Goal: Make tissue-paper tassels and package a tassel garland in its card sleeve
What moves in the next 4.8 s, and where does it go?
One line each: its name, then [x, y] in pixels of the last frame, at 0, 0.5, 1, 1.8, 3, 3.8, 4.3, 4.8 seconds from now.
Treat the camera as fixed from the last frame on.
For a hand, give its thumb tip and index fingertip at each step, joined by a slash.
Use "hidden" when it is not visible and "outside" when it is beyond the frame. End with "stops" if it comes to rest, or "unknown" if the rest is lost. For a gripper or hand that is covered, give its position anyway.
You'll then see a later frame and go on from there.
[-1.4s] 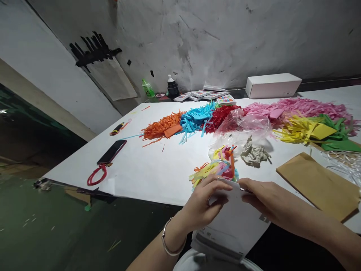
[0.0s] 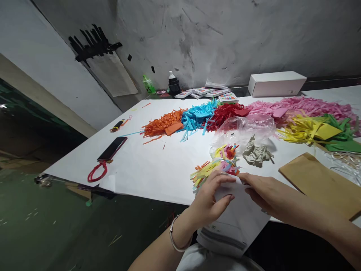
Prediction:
white printed card sleeve: [235, 216] [235, 217] [234, 215] [234, 217] [240, 171] [244, 163] stops
brown paper sticker sheet: [320, 184] [320, 184] [320, 184] [320, 184] [320, 184] [320, 178] [315, 178] [312, 180]
left hand: [232, 197]/[237, 182] [234, 199]/[238, 182] [236, 201]/[241, 184] [224, 188]/[225, 176] [250, 134]/[238, 128] [311, 170]/[299, 169] [307, 167]/[287, 158] [301, 166]/[286, 157]
right hand: [248, 189]/[235, 184] [247, 187]/[234, 184] [251, 190]/[246, 192] [247, 199]/[263, 210] [312, 194]/[307, 184] [306, 175]/[301, 167] [297, 169]/[293, 169] [298, 170]/[296, 175]

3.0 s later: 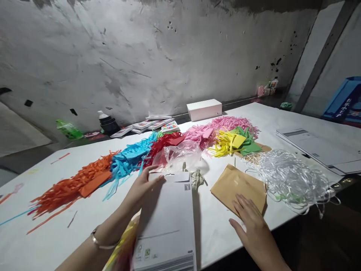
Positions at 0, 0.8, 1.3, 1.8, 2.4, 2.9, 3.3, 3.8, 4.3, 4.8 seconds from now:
white printed card sleeve: [168, 222] [172, 209] [172, 209] [172, 209] [172, 209] [172, 209] [172, 209] [172, 209] [172, 209] [177, 228]
brown paper sticker sheet: [238, 192] [235, 194] [234, 196] [233, 198] [234, 197] [235, 196] [234, 197] [236, 198] [236, 195] [236, 189]
left hand: [167, 175]/[160, 169] [221, 194]/[218, 193] [217, 191]/[211, 183] [217, 191]/[211, 181] [217, 191]/[211, 182] [215, 193]/[211, 181] [215, 192]/[211, 180] [214, 194]/[212, 181] [214, 189]/[211, 178] [167, 184]/[165, 176]
right hand: [234, 215]/[230, 204] [222, 198]/[217, 191] [217, 194]/[214, 196] [218, 195]/[217, 200] [218, 196]/[216, 196] [219, 197]/[218, 201] [218, 195]/[214, 198] [222, 197]/[213, 196] [221, 197]/[218, 200] [211, 191]/[213, 192]

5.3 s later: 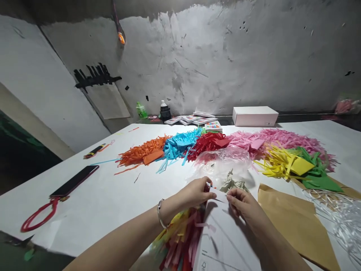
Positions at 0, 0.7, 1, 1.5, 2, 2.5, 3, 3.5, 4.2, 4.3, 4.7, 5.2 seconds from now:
white printed card sleeve: [226, 237] [231, 239] [234, 245] [234, 249] [234, 250] [230, 253] [178, 203] [132, 207] [136, 208] [134, 208] [129, 208] [139, 210]
multicoloured tassel garland bundle: [180, 237] [180, 237] [180, 237] [180, 237] [180, 237] [180, 237] [180, 237] [184, 226] [199, 227] [198, 227] [178, 230] [190, 234]
left hand: [215, 194]/[213, 184] [223, 198]/[222, 192] [225, 199]/[224, 196] [227, 200]/[224, 196] [229, 200]/[227, 198] [225, 203]/[224, 200] [109, 169]/[112, 165] [31, 209]/[51, 206] [153, 226]/[168, 195] [149, 227]/[163, 195] [143, 225]/[145, 195] [150, 234]/[157, 207]
right hand: [226, 193]/[229, 199] [238, 204]/[241, 208] [238, 210]/[243, 215] [239, 212]/[243, 220] [239, 211]/[247, 196] [242, 212]/[246, 198] [205, 266]/[201, 229] [178, 226]/[176, 206] [190, 227]/[196, 205] [195, 225]/[192, 204] [181, 247]/[166, 236] [175, 238]/[162, 232]

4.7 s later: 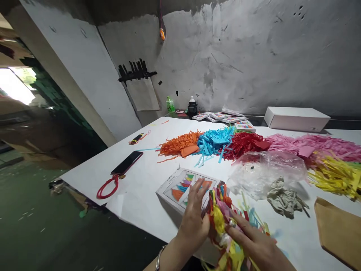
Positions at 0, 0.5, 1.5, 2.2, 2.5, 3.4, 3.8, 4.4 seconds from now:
white printed card sleeve: [189, 194] [199, 198] [237, 244] [269, 231] [254, 240] [271, 227] [284, 230] [293, 260]
multicoloured tassel garland bundle: [234, 224] [244, 231] hidden hidden hidden hidden hidden hidden
left hand: [201, 212]/[208, 185] [210, 222]/[225, 199] [198, 243]/[208, 231] unknown
right hand: [241, 242]/[227, 227] [230, 231]/[217, 223] unknown

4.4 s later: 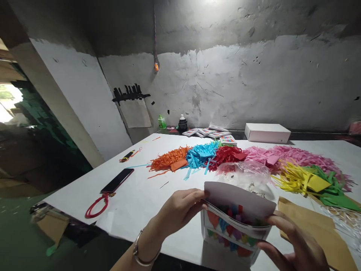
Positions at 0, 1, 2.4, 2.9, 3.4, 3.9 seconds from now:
white printed card sleeve: [234, 227] [241, 232] [243, 260] outside outside outside
left hand: [204, 204]/[214, 195] [213, 214]/[211, 201] [227, 227]/[223, 226] [229, 238]/[225, 236] [232, 243]/[226, 239] [230, 250]/[224, 241]
right hand: [263, 241]/[266, 225] [266, 216]/[268, 204] [257, 235]/[251, 223] [260, 249]/[255, 234] [261, 253]/[256, 237] [264, 264]/[258, 245]

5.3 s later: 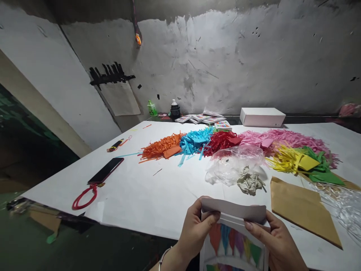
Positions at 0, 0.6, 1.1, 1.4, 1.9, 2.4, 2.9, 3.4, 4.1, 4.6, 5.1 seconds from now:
white printed card sleeve: [234, 242] [241, 244] [242, 247] [242, 229] [234, 217] [234, 219] [236, 223] [236, 221] [235, 225] [250, 236] [256, 238]
left hand: [220, 214]/[214, 210] [228, 216]/[221, 211] [222, 211]/[225, 213] [223, 206]/[224, 206] [225, 200]/[227, 200] [226, 206]/[224, 207] [224, 208]/[226, 207] [231, 209]/[226, 197] [227, 210]/[221, 196] [235, 222]/[243, 224] [245, 221]/[251, 228]
right hand: [247, 220]/[242, 209] [256, 224]/[249, 213] [258, 221]/[252, 216] [255, 215]/[248, 207] [243, 199]/[240, 199] [247, 211]/[243, 211] [248, 210]/[237, 200] [240, 212]/[231, 213] [251, 223]/[236, 212] [256, 218]/[246, 220] [267, 222]/[257, 221]

